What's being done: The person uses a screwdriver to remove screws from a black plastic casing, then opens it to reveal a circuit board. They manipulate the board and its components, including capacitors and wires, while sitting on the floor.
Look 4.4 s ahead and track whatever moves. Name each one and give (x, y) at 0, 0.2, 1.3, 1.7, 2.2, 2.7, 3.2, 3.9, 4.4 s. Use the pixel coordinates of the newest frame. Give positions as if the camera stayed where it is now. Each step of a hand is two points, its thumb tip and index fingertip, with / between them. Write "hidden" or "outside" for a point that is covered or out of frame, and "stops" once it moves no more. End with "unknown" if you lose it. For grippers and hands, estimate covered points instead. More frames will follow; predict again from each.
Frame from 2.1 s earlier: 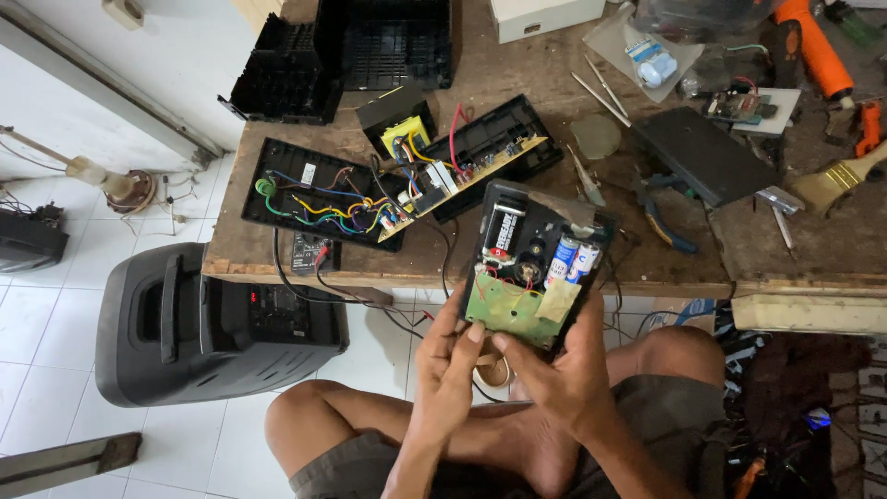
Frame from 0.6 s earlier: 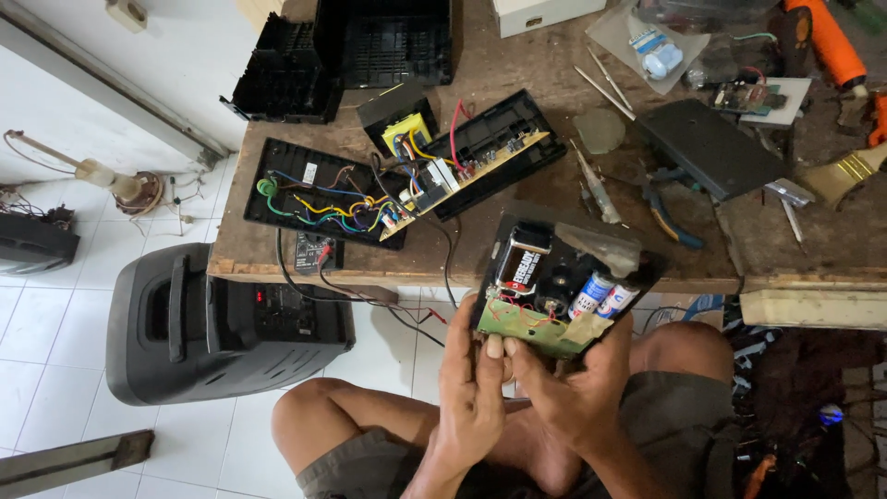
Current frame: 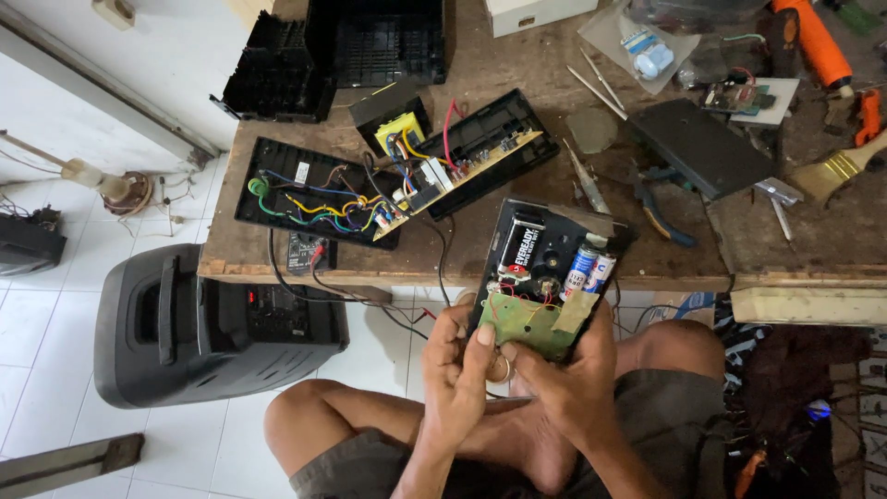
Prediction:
open black multimeter casing with green circuit board and batteries: (545, 281) (544, 282) (545, 293) (540, 297) (532, 297) (518, 309) (521, 311) (528, 307) (518, 311)
left hand: (485, 330)/(488, 318) (481, 329)/(485, 319) (493, 321)/(487, 297) (480, 318)/(481, 298) (490, 314)/(482, 287) (494, 326)/(499, 299) (491, 325)/(502, 302) (499, 325)/(496, 300) (468, 300)/(468, 279)
right hand: (508, 347)/(554, 295) (505, 348)/(547, 290) (533, 310)/(519, 293) (532, 320)/(516, 293) (514, 309)/(514, 279) (508, 324)/(499, 293) (514, 328)/(504, 297) (506, 320)/(501, 288) (533, 292)/(544, 248)

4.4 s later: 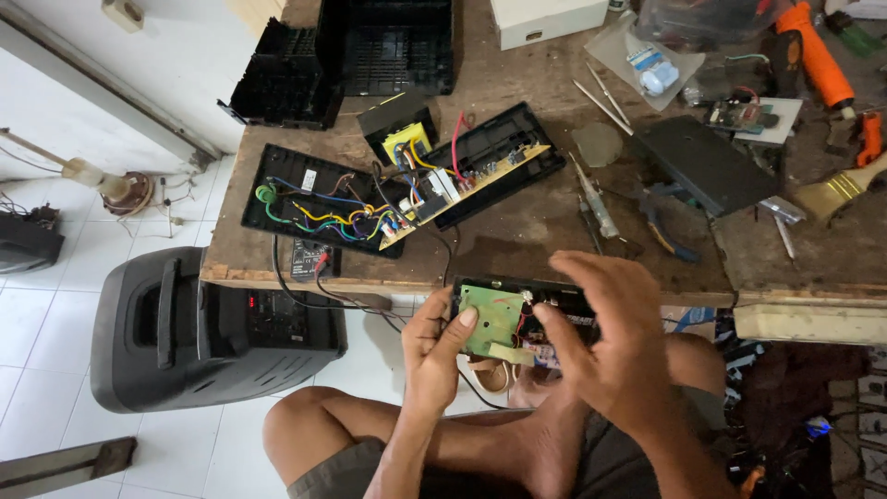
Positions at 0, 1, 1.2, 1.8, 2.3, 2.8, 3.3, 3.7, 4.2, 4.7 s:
open black multimeter casing with green circuit board and batteries: (524, 323) (525, 333) (524, 318) (517, 300) (513, 330) (521, 340) (523, 339) (520, 338) (528, 338) (507, 347)
left hand: (474, 312)/(474, 290) (465, 310)/(470, 288) (470, 309)/(466, 284) (484, 331)/(476, 305) (487, 322)/(489, 294) (491, 335)/(482, 299) (503, 328)/(482, 301) (497, 335)/(479, 304) (496, 346)/(487, 333) (486, 357)/(479, 323)
right hand: (541, 306)/(554, 263) (553, 329)/(557, 291) (557, 321)/(564, 279) (494, 332)/(507, 312) (508, 317)/(511, 286) (532, 317)/(533, 295) (543, 319)/(547, 300) (540, 319)/(546, 300) (534, 345)/(543, 320) (513, 364)/(524, 340)

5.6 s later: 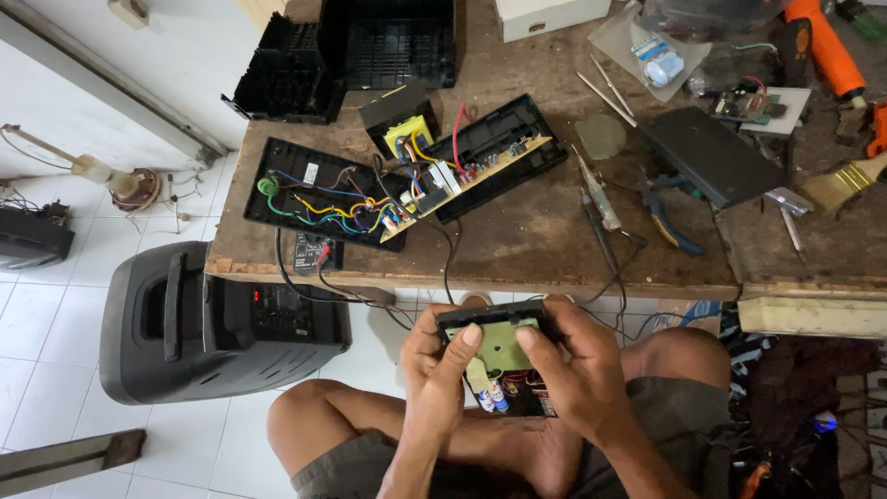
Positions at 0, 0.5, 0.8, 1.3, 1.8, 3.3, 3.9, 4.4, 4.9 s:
open black multimeter casing with green circuit board and batteries: (504, 360) (512, 378) (516, 377) (519, 373) (520, 376) (514, 322) (518, 319) (513, 315) (494, 332)
left hand: (476, 329)/(472, 323) (493, 324)/(497, 306) (496, 318)/(499, 307) (500, 329)/(500, 294) (497, 323)/(500, 303) (493, 327)/(494, 325) (501, 329)/(501, 313) (497, 329)/(493, 309) (496, 346)/(490, 317)
right hand: (524, 334)/(517, 327) (513, 326)/(517, 343) (514, 323)/(546, 352) (521, 315)/(509, 321) (519, 321)/(535, 348) (509, 335)/(524, 314) (516, 332)/(527, 312) (513, 336)/(522, 305) (515, 348)/(509, 314)

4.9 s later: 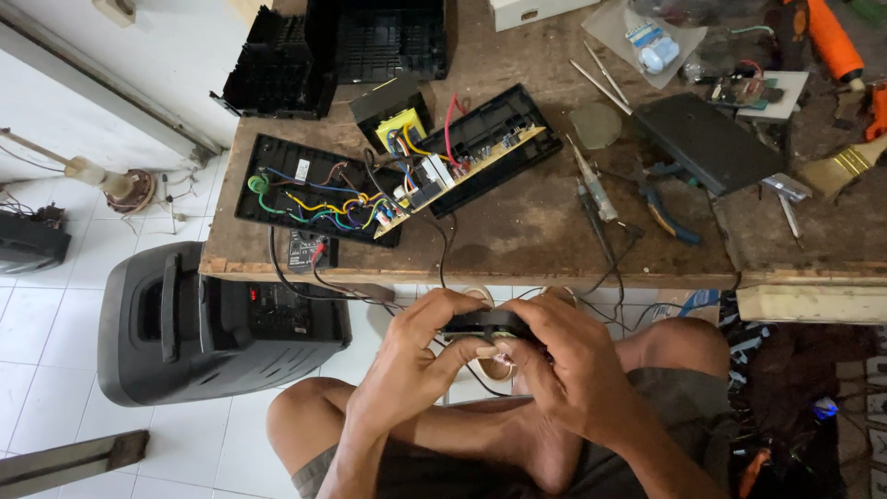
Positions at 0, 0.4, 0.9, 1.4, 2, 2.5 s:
open black multimeter casing with green circuit board and batteries: (488, 327) (496, 335) (494, 336) (498, 338) (507, 375) (504, 354)
left hand: (490, 341)/(484, 312) (484, 341)/(491, 317) (471, 352)/(492, 328) (488, 353)/(494, 319) (499, 338)/(501, 330) (489, 310)/(493, 305)
right hand: (508, 343)/(503, 309) (520, 344)/(498, 317) (532, 353)/(501, 328) (515, 350)/(509, 325) (513, 337)/(517, 349) (504, 311)/(505, 290)

